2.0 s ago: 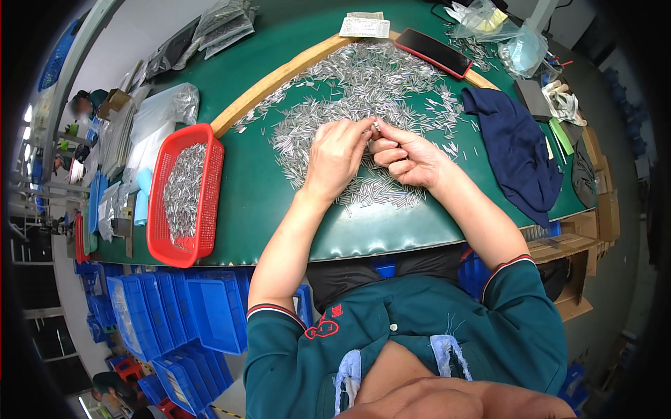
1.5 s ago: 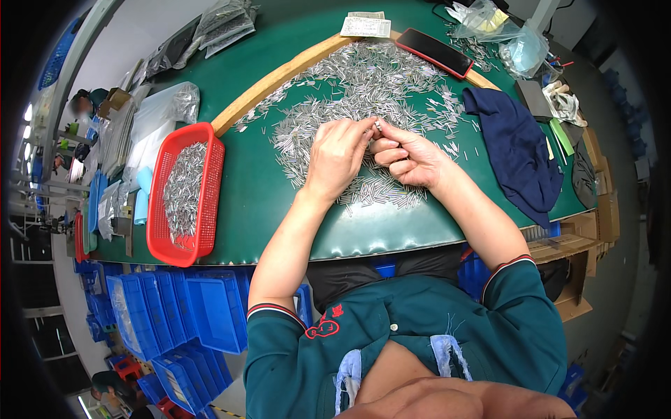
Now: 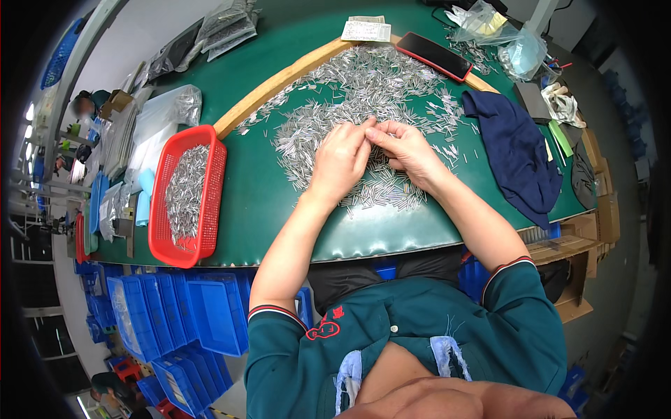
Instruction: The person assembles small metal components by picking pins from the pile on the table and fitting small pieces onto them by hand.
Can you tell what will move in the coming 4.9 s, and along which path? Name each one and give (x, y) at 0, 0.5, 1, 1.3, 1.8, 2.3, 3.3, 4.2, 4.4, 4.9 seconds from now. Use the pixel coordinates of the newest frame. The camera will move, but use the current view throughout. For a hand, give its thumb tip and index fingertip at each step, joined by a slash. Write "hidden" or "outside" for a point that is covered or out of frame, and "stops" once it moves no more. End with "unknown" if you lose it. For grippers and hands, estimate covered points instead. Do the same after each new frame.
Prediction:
small bunch of metal pins: hidden hidden hidden (358, 125) (367, 127) (365, 125) (362, 123) (368, 128) (371, 129) (377, 131)
left hand: (368, 139)/(372, 117) (357, 135)/(350, 113) (357, 146)/(357, 137) (356, 134)/(355, 127) (363, 134)/(365, 125) (361, 131)/(364, 122) (361, 129)/(365, 115) (366, 134)/(368, 117) (369, 140)/(370, 121) (371, 142)/(375, 120)
right hand: (371, 129)/(372, 138) (386, 120)/(384, 128) (401, 111)/(402, 124) (387, 112)/(383, 126) (374, 126)/(371, 131) (376, 128)/(371, 132) (380, 123)/(371, 126) (375, 129)/(370, 127) (375, 126)/(371, 134) (384, 122)/(379, 135)

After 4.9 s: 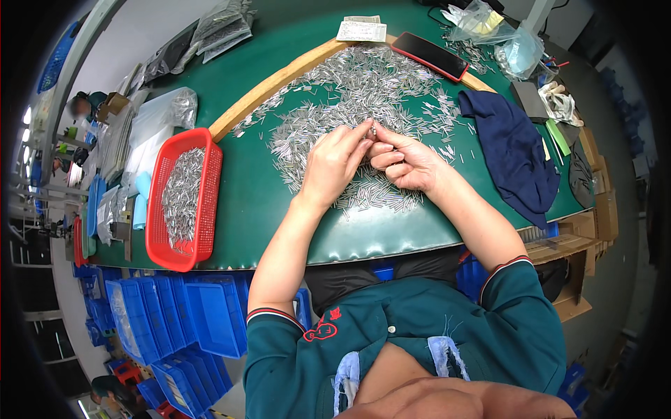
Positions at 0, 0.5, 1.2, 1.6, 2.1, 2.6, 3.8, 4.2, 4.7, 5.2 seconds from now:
left hand: (367, 144)/(371, 121) (368, 143)/(373, 122) (367, 143)/(365, 108) (359, 136)/(350, 100) (363, 135)/(346, 97) (363, 146)/(361, 104) (315, 115)/(322, 104) outside unknown
right hand: (380, 123)/(375, 137) (382, 121)/(377, 134) (401, 103)/(398, 117) (405, 102)/(390, 109) (406, 102)/(391, 115) (370, 130)/(370, 144) (400, 98)/(406, 109) (407, 83)/(410, 94) (420, 75)/(422, 82) (421, 74)/(421, 77)

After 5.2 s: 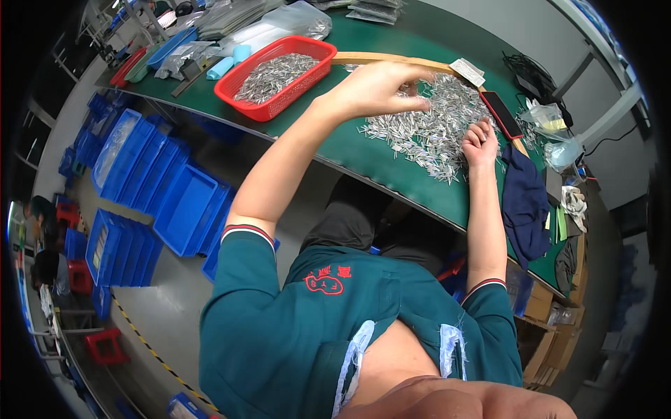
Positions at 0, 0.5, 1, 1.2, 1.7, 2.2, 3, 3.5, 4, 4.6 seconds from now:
small bunch of metal pins: hidden hidden hidden (426, 106) (422, 112) (427, 109) (435, 120) stops
left hand: (424, 108)/(431, 80) (419, 134)/(410, 114) (425, 111)/(421, 106) (428, 100)/(426, 109) (425, 106)/(425, 115) (424, 113)/(426, 106) (430, 125)/(437, 118) (433, 124)/(439, 117) (432, 122)/(440, 114) (430, 123)/(441, 111)
right hand: (488, 119)/(488, 118) (484, 122)/(476, 122) (476, 117)/(469, 117) (467, 115)/(459, 115) (469, 119)/(458, 116) (456, 116)/(444, 117) (444, 119)/(434, 126) (448, 118)/(438, 122) (449, 119)/(437, 119) (443, 119)/(435, 120)

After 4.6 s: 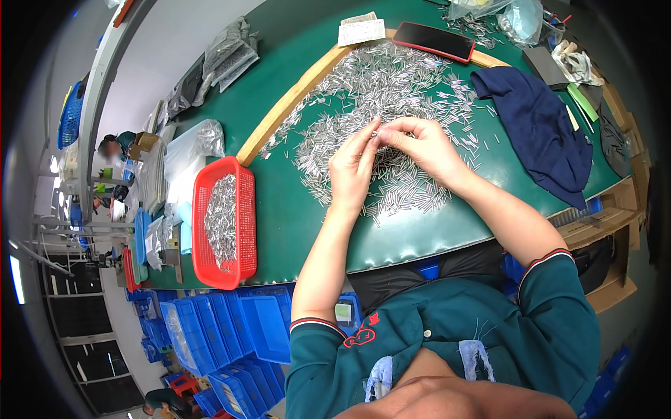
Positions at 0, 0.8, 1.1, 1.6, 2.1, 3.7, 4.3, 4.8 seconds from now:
left hand: (377, 141)/(374, 117) (384, 143)/(380, 120) (382, 142)/(382, 122) (391, 145)/(392, 130) (380, 143)/(351, 110) (325, 153)/(337, 161) (325, 156)/(334, 162) (303, 145)/(303, 159)
right hand: (384, 132)/(378, 135) (389, 126)/(394, 138) (390, 126)/(394, 139) (396, 130)/(390, 139) (404, 103)/(410, 128) (397, 109)/(411, 132) unknown

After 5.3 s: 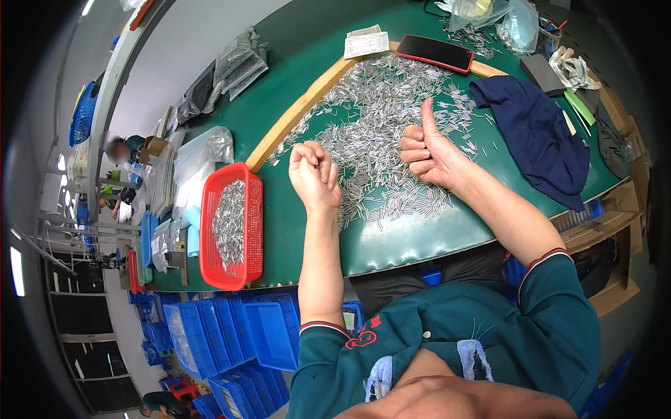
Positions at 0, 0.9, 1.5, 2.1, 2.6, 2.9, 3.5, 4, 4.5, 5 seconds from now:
small bunch of metal pins: hidden hidden (382, 138) (386, 139) (386, 136) (384, 139) (380, 139) (383, 143) (394, 130) (394, 128)
left hand: (312, 147)/(310, 160) (392, 150)/(383, 143) (382, 146)/(377, 139) (386, 147)/(383, 139) (383, 145)/(384, 136) (383, 147)/(385, 134) (383, 146)/(383, 126) (384, 151)/(386, 129) (383, 153)/(373, 134) (372, 157)/(368, 149)
right hand: (427, 99)/(422, 137) (434, 93)/(432, 122) (389, 137)/(388, 147) (388, 135)/(388, 140) (394, 133)/(391, 136) (390, 136)/(385, 143) (390, 134)/(383, 138) (387, 141)/(386, 144) (399, 123)/(395, 134) (400, 123)/(395, 134)

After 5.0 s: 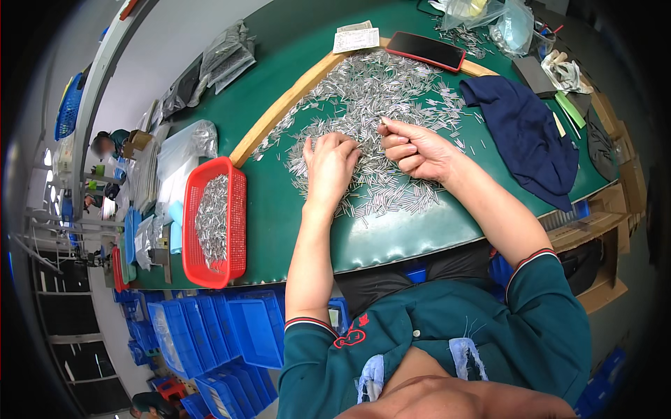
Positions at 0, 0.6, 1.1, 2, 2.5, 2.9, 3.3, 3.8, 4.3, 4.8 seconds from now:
small bunch of metal pins: hidden (359, 132) (368, 134) (376, 138) (377, 140) (376, 139) (373, 135) (359, 137) stops
left hand: (358, 153)/(354, 145) (354, 137)/(359, 128) (364, 140)/(367, 127) (377, 146)/(374, 126) (372, 144)/(374, 130) (373, 149)/(372, 129) (376, 144)/(370, 133) (346, 130)/(360, 127) (342, 133)/(355, 127) (348, 132)/(360, 124)
right hand: (388, 119)/(382, 130) (388, 120)/(380, 133) (376, 134)/(370, 140) (381, 130)/(385, 144) (382, 131)/(382, 143) (382, 131)/(379, 142) (378, 133)/(378, 141) (376, 133)/(360, 141) stops

